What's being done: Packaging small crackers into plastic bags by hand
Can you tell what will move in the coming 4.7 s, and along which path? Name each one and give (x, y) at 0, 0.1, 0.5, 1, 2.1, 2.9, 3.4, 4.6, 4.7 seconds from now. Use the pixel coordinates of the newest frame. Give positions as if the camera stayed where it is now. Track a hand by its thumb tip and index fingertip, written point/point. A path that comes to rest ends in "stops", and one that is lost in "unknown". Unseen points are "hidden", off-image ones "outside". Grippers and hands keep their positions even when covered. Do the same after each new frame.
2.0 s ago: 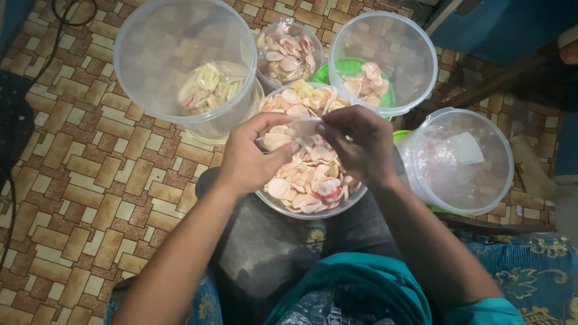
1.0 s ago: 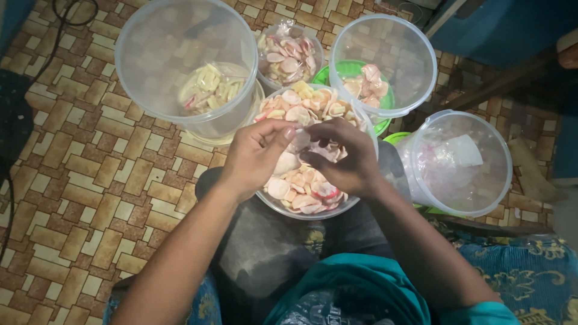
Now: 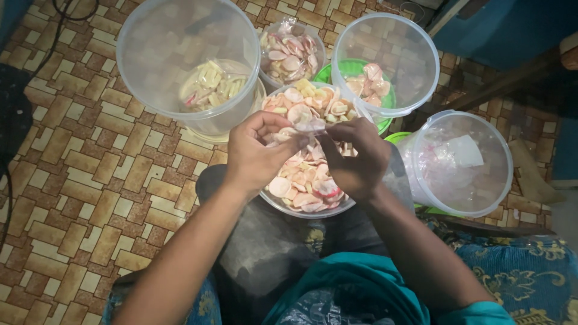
small clear bag of crackers: (294, 135) (296, 137) (298, 147) (297, 149) (279, 120) (282, 123) (289, 132) stops
left hand: (305, 138)/(288, 122) (305, 136)/(291, 120) (300, 129)/(300, 120) (302, 128)/(304, 124) (285, 113)/(278, 106) (289, 135)/(278, 92) (291, 147)/(295, 110) (294, 143)/(300, 113) (295, 144)/(299, 113)
right hand: (320, 131)/(324, 133) (323, 130)/(324, 133) (317, 133)/(315, 128) (314, 140)/(308, 141) (317, 158)/(315, 153) (337, 138)/(332, 127) (340, 129)/(335, 121) (314, 137)/(314, 133) (310, 141)/(312, 131)

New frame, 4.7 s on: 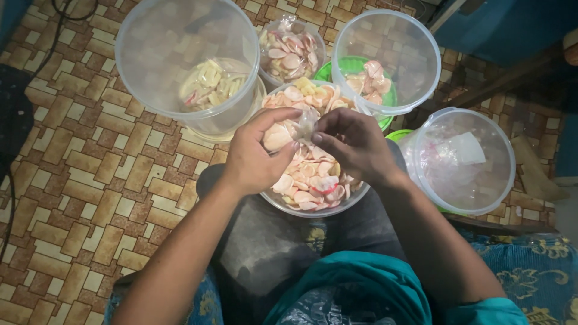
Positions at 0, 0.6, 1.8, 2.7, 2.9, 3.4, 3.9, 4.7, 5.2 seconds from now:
small clear bag of crackers: (289, 133) (289, 133) (285, 132) (268, 123) (270, 125) (272, 126) (272, 126) (284, 135) (288, 137)
left hand: (294, 143)/(298, 112) (296, 141)/(299, 110) (302, 136)/(288, 114) (275, 112)/(267, 97) (276, 116)/(269, 101) (280, 118)/(273, 105) (280, 118)/(274, 105) (294, 142)/(291, 112) (298, 144)/(295, 116)
right hand: (309, 140)/(312, 130) (305, 134)/(311, 121) (308, 135)/(311, 128) (338, 165)/(345, 163) (344, 166)/(343, 164) (350, 153)/(336, 142) (350, 160)/(351, 158) (323, 139)/(324, 124) (316, 143)/(320, 129)

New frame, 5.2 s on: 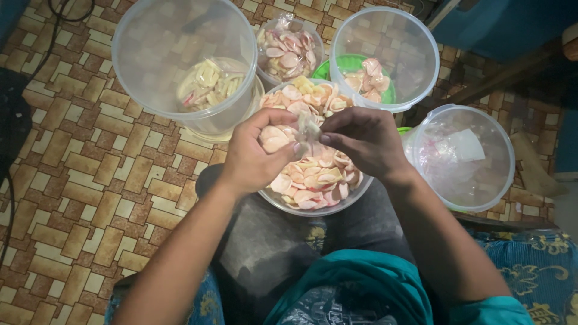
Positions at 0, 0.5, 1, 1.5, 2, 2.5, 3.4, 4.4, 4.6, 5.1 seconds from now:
small clear bag of crackers: (287, 136) (288, 136) (289, 140) (288, 143) (291, 142) (293, 150) (298, 162) (301, 165) (295, 163) (296, 160)
left hand: (298, 143)/(294, 115) (303, 141)/(292, 117) (303, 141)/(291, 119) (302, 142)/(290, 122) (304, 136)/(290, 117) (300, 126)/(298, 117) (298, 133)/(301, 133) (301, 136)/(308, 144) (288, 124)/(291, 134) (303, 156)/(293, 112)
right hand: (315, 142)/(320, 128) (305, 143)/(313, 121) (305, 139)/(316, 118) (310, 141)/(309, 136) (319, 138)/(316, 136) (313, 138)/(313, 135) (306, 163)/(307, 143) (315, 162)/(305, 156) (310, 159)/(307, 149) (313, 152)/(313, 143)

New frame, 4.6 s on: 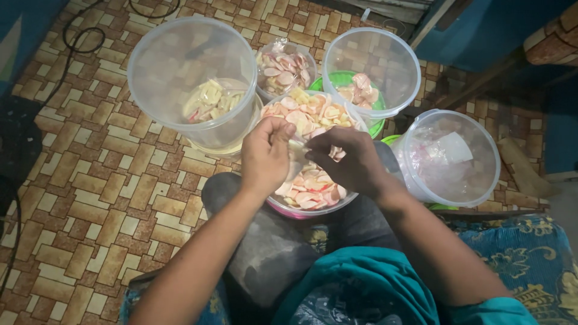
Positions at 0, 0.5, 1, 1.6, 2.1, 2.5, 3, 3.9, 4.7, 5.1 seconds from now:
small clear bag of crackers: (296, 159) (297, 157) (298, 165) (297, 160) (302, 150) (302, 151) (302, 154) stops
left hand: (288, 124)/(291, 134) (303, 152)/(292, 114) (305, 143)/(297, 130) (303, 139)/(294, 128) (290, 152)/(298, 136) (303, 150)/(303, 143) (291, 150)/(301, 147) (290, 149)/(299, 145) (302, 153)/(301, 146) (301, 155)/(303, 143)
right hand: (309, 154)/(306, 145) (312, 149)/(311, 140) (313, 152)/(310, 150) (314, 152)/(312, 152) (315, 146)/(315, 139) (315, 145)/(310, 132) (312, 150)/(309, 143) (310, 147)/(310, 138) (310, 150)/(322, 140) (311, 152)/(326, 149)

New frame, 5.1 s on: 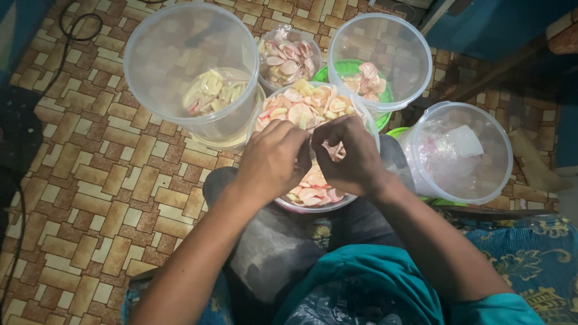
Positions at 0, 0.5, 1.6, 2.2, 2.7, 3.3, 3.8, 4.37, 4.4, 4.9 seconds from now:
small clear bag of crackers: (308, 152) (312, 149) (310, 167) (348, 120) (387, 93) stops
clear pack of empty plastic bags: (443, 154) (443, 154) (443, 154) (443, 154) (443, 154) (443, 154) (419, 141) (473, 131) (472, 132) (453, 143)
left hand: (305, 150)/(307, 138) (297, 152)/(299, 147) (314, 161)/(307, 161) (296, 148)/(296, 142) (366, 172)/(370, 158) (421, 144)/(433, 134) (432, 182)/(446, 168) (474, 123)/(496, 112) (473, 123)/(498, 111) (449, 118)/(452, 112)
right hand: (316, 147)/(331, 144) (325, 140)/(342, 142) (320, 162)/(322, 163) (380, 104)/(375, 108) (501, 109)/(485, 118) (484, 124)/(467, 115) (477, 119)/(467, 112) (482, 122)/(479, 98) (479, 126)/(476, 100) (494, 140)/(488, 145)

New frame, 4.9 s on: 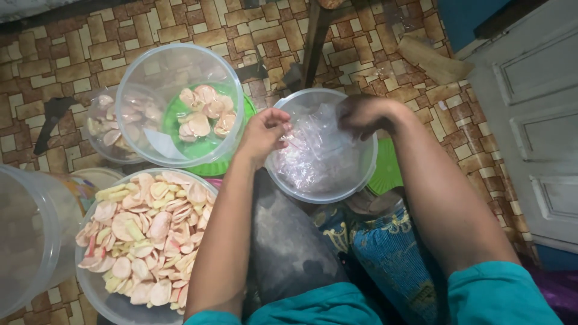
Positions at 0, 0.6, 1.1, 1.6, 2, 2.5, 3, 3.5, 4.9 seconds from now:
clear pack of empty plastic bags: (312, 143) (308, 142) (309, 140) (305, 144) (311, 152) (315, 161) (317, 172) stops
small empty zip bag: hidden hidden hidden hidden (308, 128) (312, 115) (301, 108) (233, 166) (117, 296)
left hand: (288, 126)/(288, 116) (277, 123)/(281, 118) (279, 131)/(283, 124) (275, 130)/(265, 123) (292, 133)/(287, 128) (306, 131)/(304, 127) (292, 132)/(280, 119) (219, 196)/(217, 184) (109, 313)/(101, 295)
right hand: (338, 128)/(342, 128) (341, 125)/(345, 129) (339, 111)/(341, 128) (350, 135)/(343, 128) (318, 120)/(319, 126) (323, 110)/(323, 107) (314, 105)/(313, 99) (235, 162)/(237, 171) (118, 279)/(116, 279)

